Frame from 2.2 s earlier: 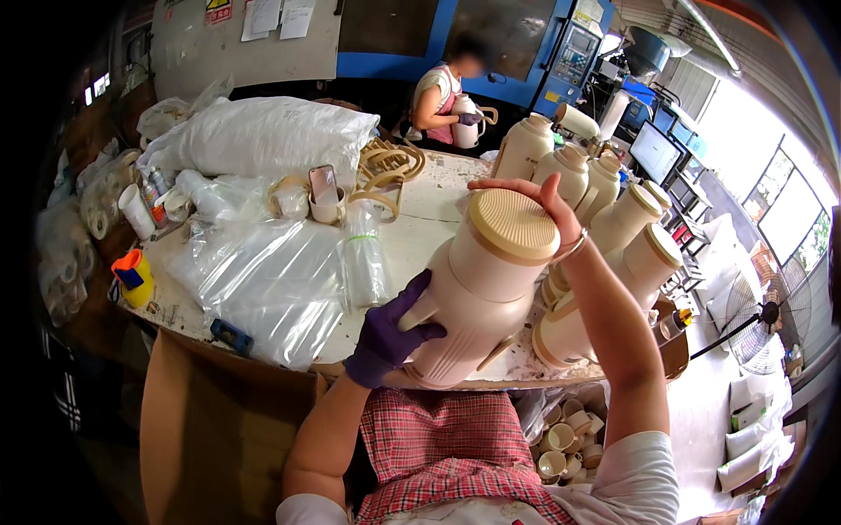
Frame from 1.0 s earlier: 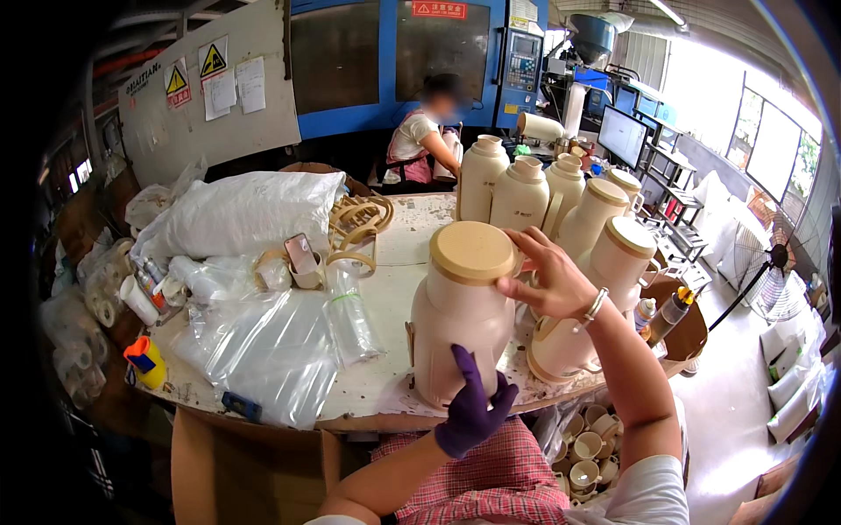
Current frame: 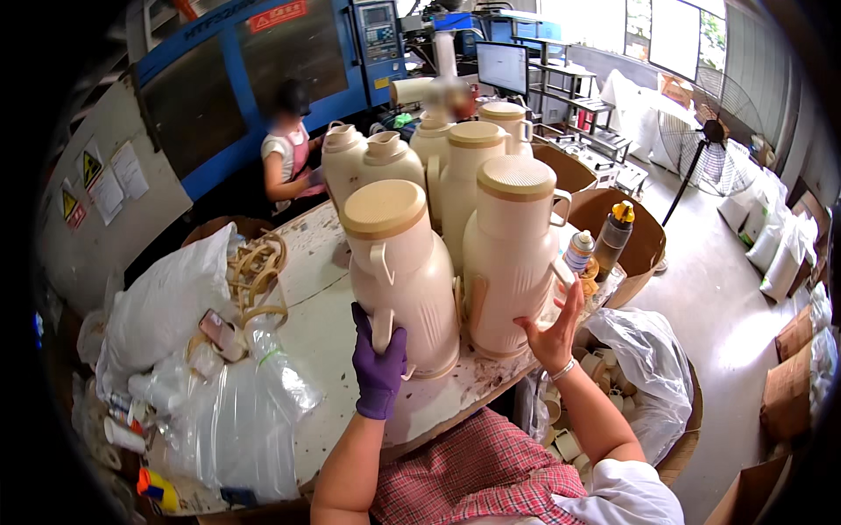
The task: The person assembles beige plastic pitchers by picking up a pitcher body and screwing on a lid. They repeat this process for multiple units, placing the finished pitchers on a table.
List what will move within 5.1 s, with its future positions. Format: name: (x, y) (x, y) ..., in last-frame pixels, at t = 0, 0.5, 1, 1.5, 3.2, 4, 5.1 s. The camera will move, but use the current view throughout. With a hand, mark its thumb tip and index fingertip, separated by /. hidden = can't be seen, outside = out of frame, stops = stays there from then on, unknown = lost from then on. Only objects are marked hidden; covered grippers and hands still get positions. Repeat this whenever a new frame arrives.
beige plastic pitcher: (407, 291) (453, 250) stops
beige plastic pitcher: (392, 164) (392, 164) (377, 210) (297, 378) (307, 453) (298, 436) (340, 405)
beige cup lid with tan top: (386, 223) (443, 176) stops
beige cup lid with tan top: hidden hidden hidden hidden (305, 329) (284, 314) (326, 302)
left hand: (398, 332)/(359, 298) (395, 253)/(386, 244) (358, 180)/(356, 166) (217, 278)/(226, 256) (338, 435)/(282, 393) (451, 409)/(352, 400) (401, 415)/(324, 400)
right hand: (516, 319)/(577, 280) (556, 314)/(570, 275) (579, 402)/(577, 400) (560, 456)/(573, 451) (331, 395)/(213, 337) (259, 374)/(261, 275) (352, 236)/(343, 249)

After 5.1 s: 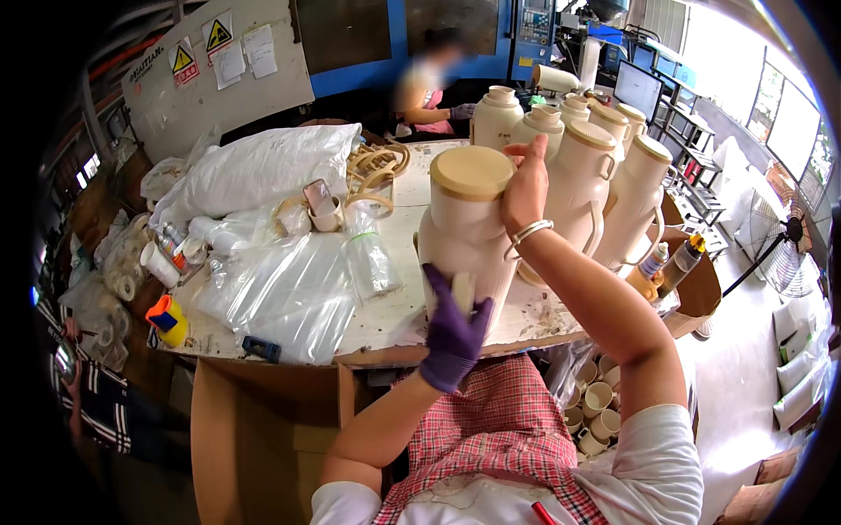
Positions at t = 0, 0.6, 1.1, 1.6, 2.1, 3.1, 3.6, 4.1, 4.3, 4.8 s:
beige plastic pitcher: (467, 256) (512, 261) (621, 263) (597, 249) stops
beige plastic pitcher: (536, 134) (536, 134) (536, 134) (551, 154) (434, 241) (394, 293) (439, 269) (423, 264) (423, 264) (433, 268)
beige cup lid with tan top: (469, 190) (530, 206) (661, 218) (648, 199) (634, 181) stops
beige cup lid with tan top: hidden hidden hidden hidden hidden hidden hidden (528, 367) (519, 371) (455, 170)
left hand: (490, 302)/(430, 266) (513, 318)/(481, 274) (562, 263)/(571, 248) (551, 120)/(545, 117) (409, 184)/(416, 179) (334, 214)/(342, 187) (431, 323)/(440, 291) (507, 370)/(511, 336) (485, 364)/(501, 340) (427, 295)/(379, 256)
right hand: (530, 143)/(506, 155) (516, 327)/(572, 245) (593, 322)/(653, 300) (600, 305)/(638, 287) (613, 327)/(628, 312) (547, 427)/(554, 441) (568, 376)/(578, 376) (550, 403)/(557, 346) (546, 390)/(511, 329) (486, 208)/(440, 116)

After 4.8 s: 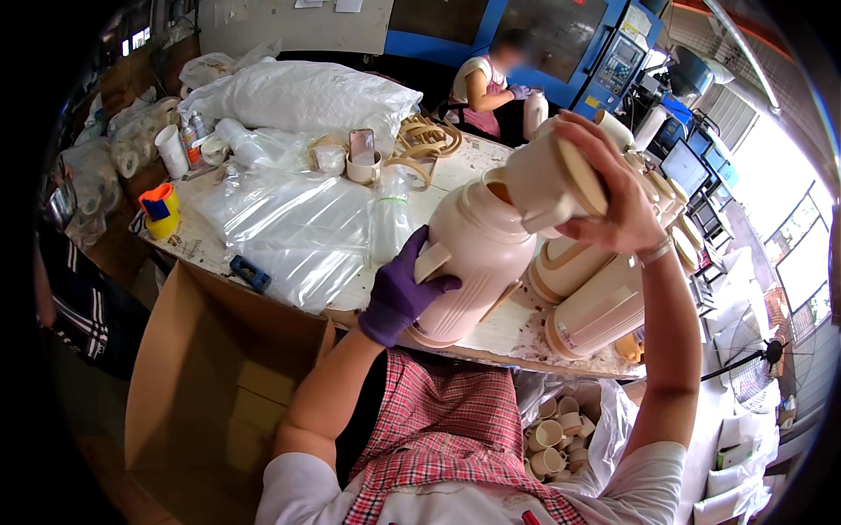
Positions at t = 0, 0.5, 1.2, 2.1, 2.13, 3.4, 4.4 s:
beige plastic pitcher: (470, 260) (469, 264) (477, 263) (510, 280) (516, 276) (444, 137) (447, 144)
beige plastic pitcher: (555, 154) (555, 154) (555, 154) (555, 154) (555, 154) (540, 161) (396, 243)
beige cup lid with tan top: (555, 181) (513, 194) (508, 185) (550, 216) (552, 210) (458, 83) (467, 85)
left hand: (458, 283)/(424, 227) (455, 283)/(434, 225) (553, 346)/(510, 279) (482, 306)/(458, 253) (498, 314)/(468, 256) (452, 159)/(443, 122) (334, 213)/(331, 189)
right hand: (566, 226)/(563, 129) (527, 231)/(495, 145) (473, 195)/(511, 153) (582, 238)/(575, 202) (577, 231)/(580, 203) (551, 125)/(552, 125) (519, 445)/(521, 446)

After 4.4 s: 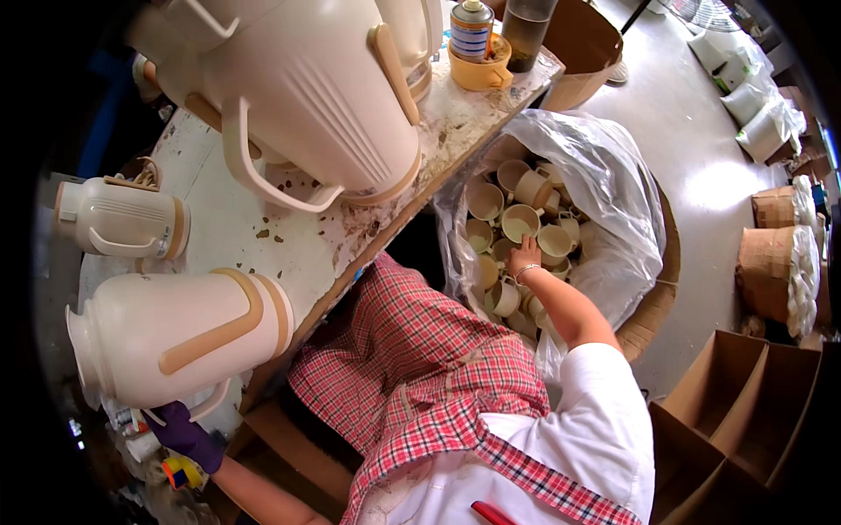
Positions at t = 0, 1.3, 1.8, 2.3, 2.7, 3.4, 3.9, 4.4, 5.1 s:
beige plastic pitcher: (184, 337) (145, 346) (158, 338) (156, 326) (159, 323) (190, 350) (168, 275) (137, 249) (128, 257)
beige plastic pitcher: (195, 4) (195, 4) (195, 4) (195, 4) (195, 4) (195, 4) (195, 4) (195, 4) outside
beige cup lid with tan top: hidden (53, 275) (94, 279) (93, 273) (103, 257) (122, 318) (92, 234) (77, 231) (71, 252)
left hand: (155, 395)/(139, 387) (179, 374)/(135, 375) (198, 351)/(156, 334) (199, 349)/(155, 329) (230, 364)/(160, 352) (198, 373)/(157, 340) (256, 289)/(180, 294) (158, 273)/(124, 285) (149, 315)/(132, 302)

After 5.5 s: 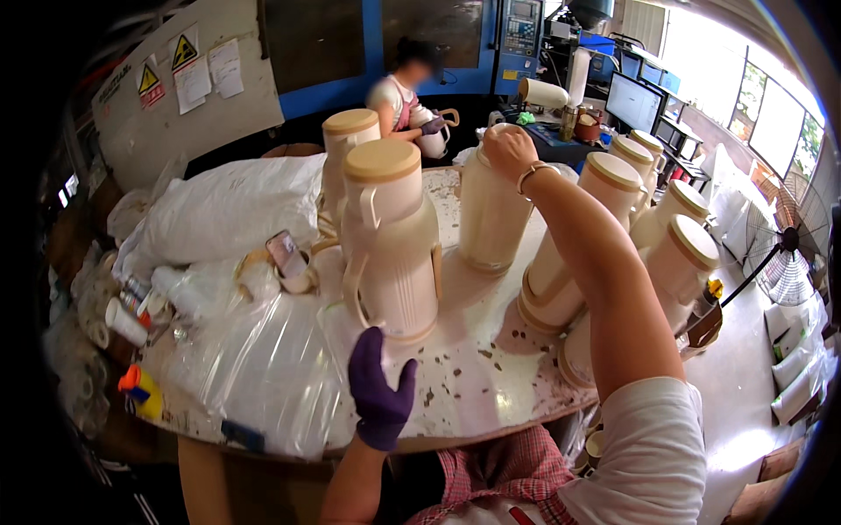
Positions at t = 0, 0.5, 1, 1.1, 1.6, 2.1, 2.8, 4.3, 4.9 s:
beige plastic pitcher: (494, 207) (526, 413) (467, 402) (443, 403) (470, 406) (489, 401) (480, 391) (481, 451) (521, 443)
beige cup lid with tan top: hidden hidden hidden hidden (556, 469) (617, 323) (513, 293) (503, 401) (557, 345)
left hand: (410, 363)/(374, 333) (494, 412)/(421, 364) (346, 423)/(300, 390) (323, 423)/(277, 395) (374, 444)/(307, 412) (482, 442)/(411, 407) (499, 429)/(427, 390) (450, 432)/(413, 391) (498, 471)/(459, 443)
right hand: (491, 145)/(494, 143) (475, 312)/(504, 298) (571, 469)/(575, 467) (554, 467)/(561, 464) (553, 482)/(559, 479) (673, 334)/(632, 337) (546, 397)/(522, 213) (517, 446)/(470, 397) (472, 303)/(476, 282)

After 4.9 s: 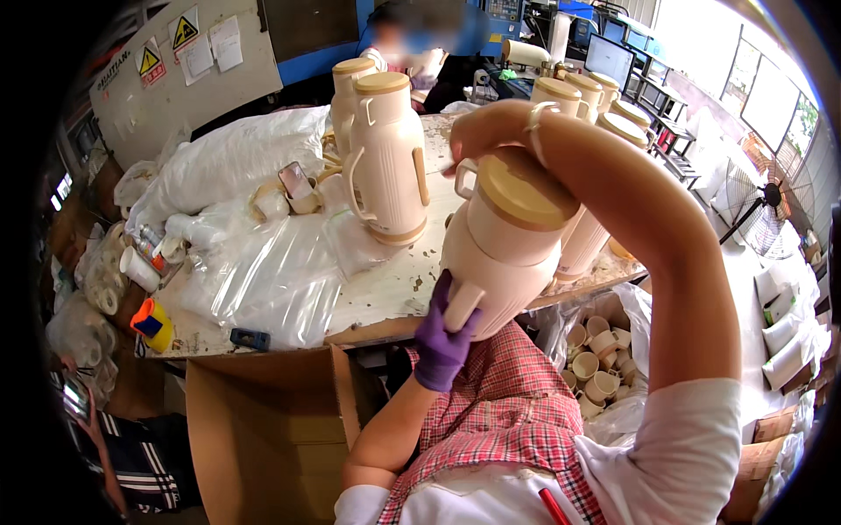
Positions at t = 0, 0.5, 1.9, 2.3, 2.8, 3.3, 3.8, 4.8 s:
beige plastic pitcher: (554, 149) (554, 149) (554, 149) (554, 149) (508, 100) (504, 91) (504, 91) hidden
beige plastic pitcher: (585, 236) (585, 236) (585, 236) (603, 203) (539, 140) (529, 134) stops
beige plastic pitcher: (493, 269) (417, 315) (482, 337) (448, 328) (488, 306) (528, 236) (587, 164) (582, 168)
beige plastic pitcher: hidden hidden (475, 149) (475, 149) (475, 149) (475, 149) (475, 149) (485, 183)
beige plastic pitcher: hidden (655, 125) (655, 125) (655, 125) (655, 125) (617, 142) (621, 98) hidden
beige cup lid with tan top: (563, 102) (563, 102) (563, 102) (563, 102) (514, 63) (510, 60) (510, 60) hidden
beige cup lid with tan top: (623, 144) (623, 144) (623, 144) (618, 150) (546, 88) (542, 83) (542, 83) hidden
beige cup lid with tan top: (519, 203) (387, 253) (467, 247) (455, 265) (485, 254) (539, 164) (606, 112) hidden
left hand: (478, 309)/(442, 273) (386, 257)/(389, 249) (507, 404)/(508, 375) (425, 392)/(423, 376) (460, 360)/(449, 340) (503, 265)/(496, 265) (582, 196)/(577, 182) (461, 198)/(446, 184)
right hand: (449, 164)/(454, 157) (528, 299)/(467, 195) (452, 286)/(491, 221) (573, 252)/(620, 230) (553, 194)/(570, 182) (596, 190)/(616, 197) (597, 247)/(608, 228) (564, 402)/(565, 401)

